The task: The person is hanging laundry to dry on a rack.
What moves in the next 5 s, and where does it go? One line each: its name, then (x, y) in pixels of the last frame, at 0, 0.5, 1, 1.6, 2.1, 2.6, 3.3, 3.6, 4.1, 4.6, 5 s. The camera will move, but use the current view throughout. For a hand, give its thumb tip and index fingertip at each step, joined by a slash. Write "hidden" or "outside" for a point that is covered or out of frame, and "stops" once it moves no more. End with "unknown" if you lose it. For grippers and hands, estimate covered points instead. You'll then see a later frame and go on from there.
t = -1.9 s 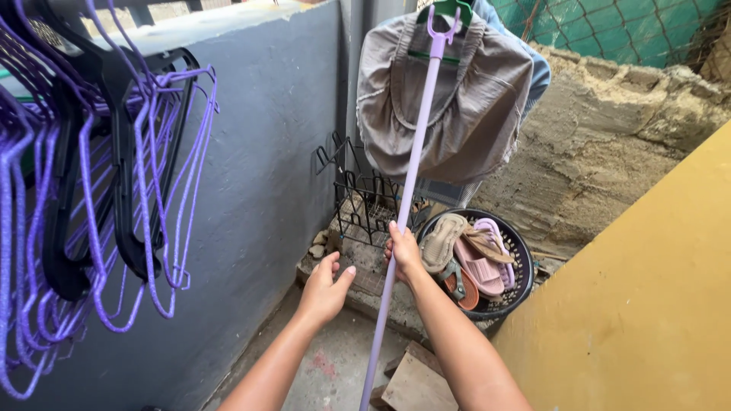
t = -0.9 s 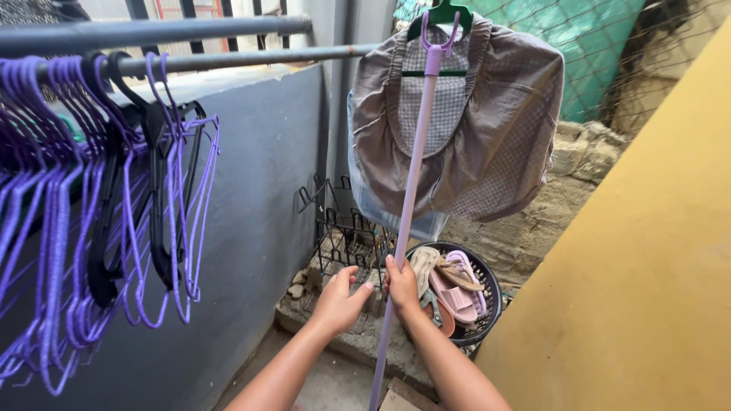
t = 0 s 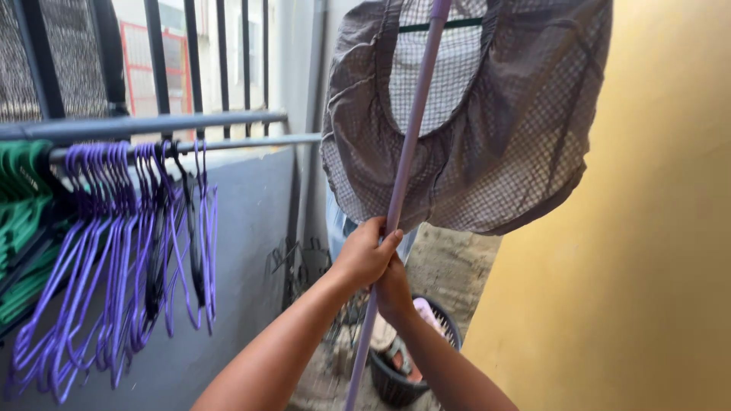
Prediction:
lavender clothes pole with forked tip: (391, 234) (418, 188) (482, 117) outside outside outside outside outside outside (476, 74) (391, 240)
gray-brown garment on green hanger: (463, 114) (514, 35) outside outside outside outside outside outside outside outside hidden
left hand: (401, 231)/(391, 222) (427, 160)/(421, 146) (507, 72)/(491, 44) (535, 5)/outside (507, 6)/outside (504, 6)/outside outside outside outside (460, 64)/(425, 31) (393, 182)/(372, 164)
right hand: (376, 247)/(365, 245) (424, 180)/(404, 193) (498, 74)/(469, 81) outside outside outside outside outside outside (493, 12)/(472, 29) (396, 211)/(386, 214)

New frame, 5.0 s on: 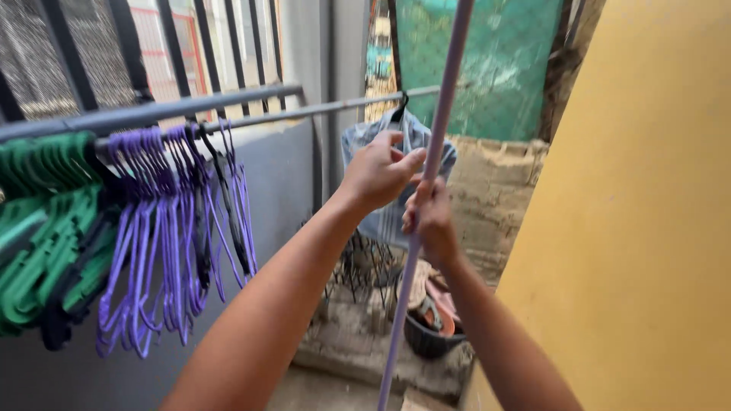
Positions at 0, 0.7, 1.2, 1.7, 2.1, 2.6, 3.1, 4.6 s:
lavender clothes pole with forked tip: (421, 211) (384, 281) (376, 272) (380, 261) (389, 255) (403, 269) (369, 280) outside
blue plaid garment on black hanger: (394, 200) (394, 200) (394, 200) (394, 200) (413, 166) (444, 159) (392, 155) hidden
left hand: (422, 153)/(398, 136) (375, 247)/(361, 237) (358, 253)/(344, 246) (349, 259)/(334, 254) (344, 259)/(328, 254) (352, 253)/(336, 246) (348, 212)/(324, 202) unknown
right hand: (425, 183)/(415, 185) (382, 275)/(376, 281) (373, 267)/(370, 273) (377, 255)/(375, 261) (385, 250)/(384, 257) (399, 267)/(395, 272) (369, 282)/(361, 289) outside

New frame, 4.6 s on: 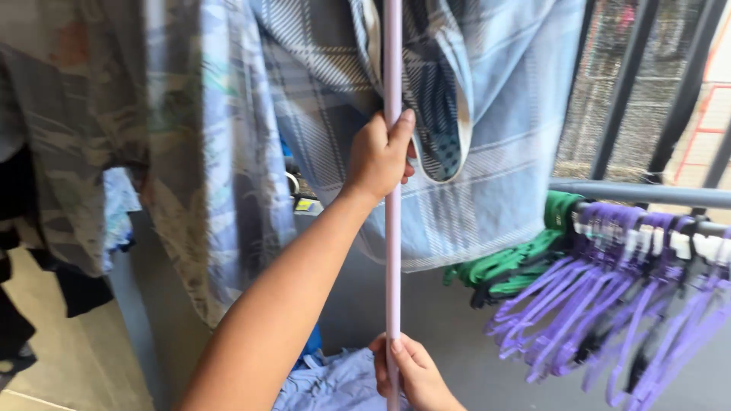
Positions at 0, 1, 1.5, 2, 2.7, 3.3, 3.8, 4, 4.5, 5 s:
lavender clothes pole with forked tip: (393, 314) (348, 204) (294, 137) (237, 64) outside outside outside outside (189, 17) outside
blue plaid garment on black hanger: (428, 103) (350, 17) outside outside outside outside outside outside outside outside
pastel patterned clothes on purple hanger: (194, 148) (101, 104) outside outside (12, 22) outside outside outside outside (28, 62)
left hand: (412, 110)/(411, 130) (198, 69)/(132, 15) outside (26, 20)/outside (22, 38)/outside (20, 40)/outside (21, 45)/outside (17, 45)/outside (21, 56)/outside (32, 72)/outside
right hand: (394, 339)/(372, 350) (350, 180)/(334, 205) (286, 104)/(279, 128) (224, 37)/(222, 41) outside outside outside outside outside outside

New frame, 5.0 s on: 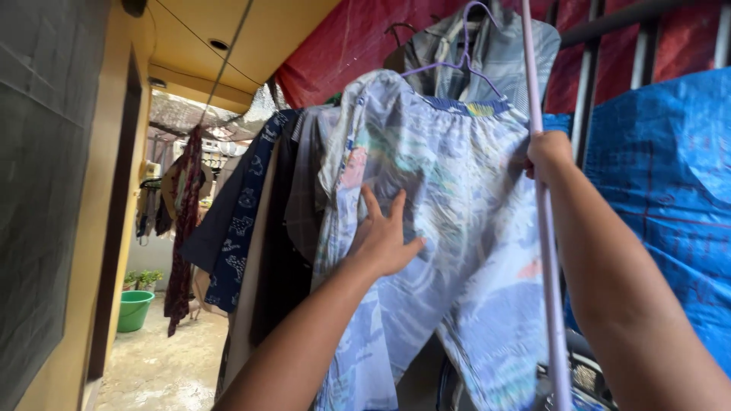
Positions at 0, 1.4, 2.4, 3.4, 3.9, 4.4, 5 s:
lavender clothes pole with forked tip: (538, 154) (548, 191) outside outside outside outside outside
pastel patterned clothes on purple hanger: (428, 240) (419, 234) outside outside outside hidden hidden
left hand: (421, 241)/(397, 186) (439, 248)/(419, 209) outside outside outside outside outside
right hand: (536, 129)/(531, 141) (539, 164)/(534, 174) outside outside outside outside outside

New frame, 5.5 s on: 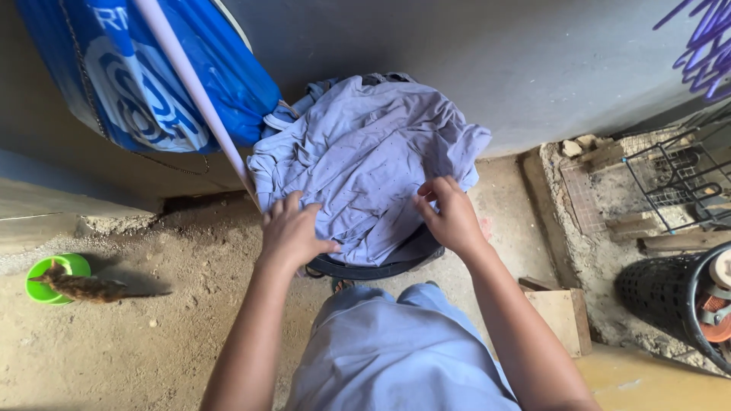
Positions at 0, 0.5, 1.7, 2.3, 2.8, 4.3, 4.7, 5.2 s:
small lavender garment: (377, 183) (388, 192) (592, 253) (572, 269) (540, 300) (518, 322) (518, 313) (539, 311)
left hand: (335, 249)/(318, 197) (350, 205)/(342, 209) (536, 227)/(544, 225) (542, 257)/(557, 256) (535, 272)/(533, 278) (502, 305)/(512, 284) (532, 335)/(503, 283) (537, 334)/(524, 307)
right hand: (416, 198)/(424, 191) (434, 216)/(433, 210) (668, 224)/(643, 213) (580, 311)/(575, 291) (555, 296)/(545, 282) (546, 351)/(529, 286) (537, 321)/(520, 314) (561, 310)/(541, 298)

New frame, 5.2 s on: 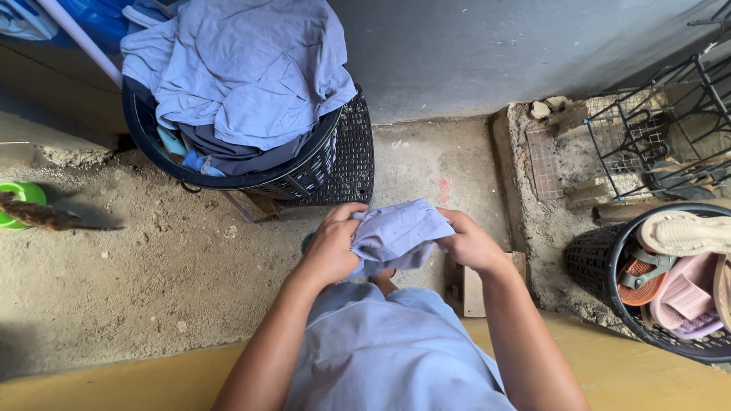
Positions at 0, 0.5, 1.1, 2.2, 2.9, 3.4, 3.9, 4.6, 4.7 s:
small lavender garment: (397, 235) (399, 252) (368, 248) (390, 247) (399, 244) (431, 230) (419, 232) (397, 225) (397, 218)
left hand: (380, 252)/(371, 225) (385, 274)/(377, 265) (360, 228)/(384, 212) (338, 245)/(334, 244) (309, 228)/(313, 222) (382, 252)/(377, 222) (327, 234)/(327, 230) (312, 226)/(318, 218) (315, 221)/(316, 206)
right hand: (430, 240)/(414, 228) (418, 243)/(414, 196) (403, 248)/(375, 240) (467, 197)/(448, 219) (487, 224)/(469, 243) (445, 231)/(429, 254) (541, 207)/(514, 229) (488, 200)/(473, 216) (485, 200)/(473, 212)

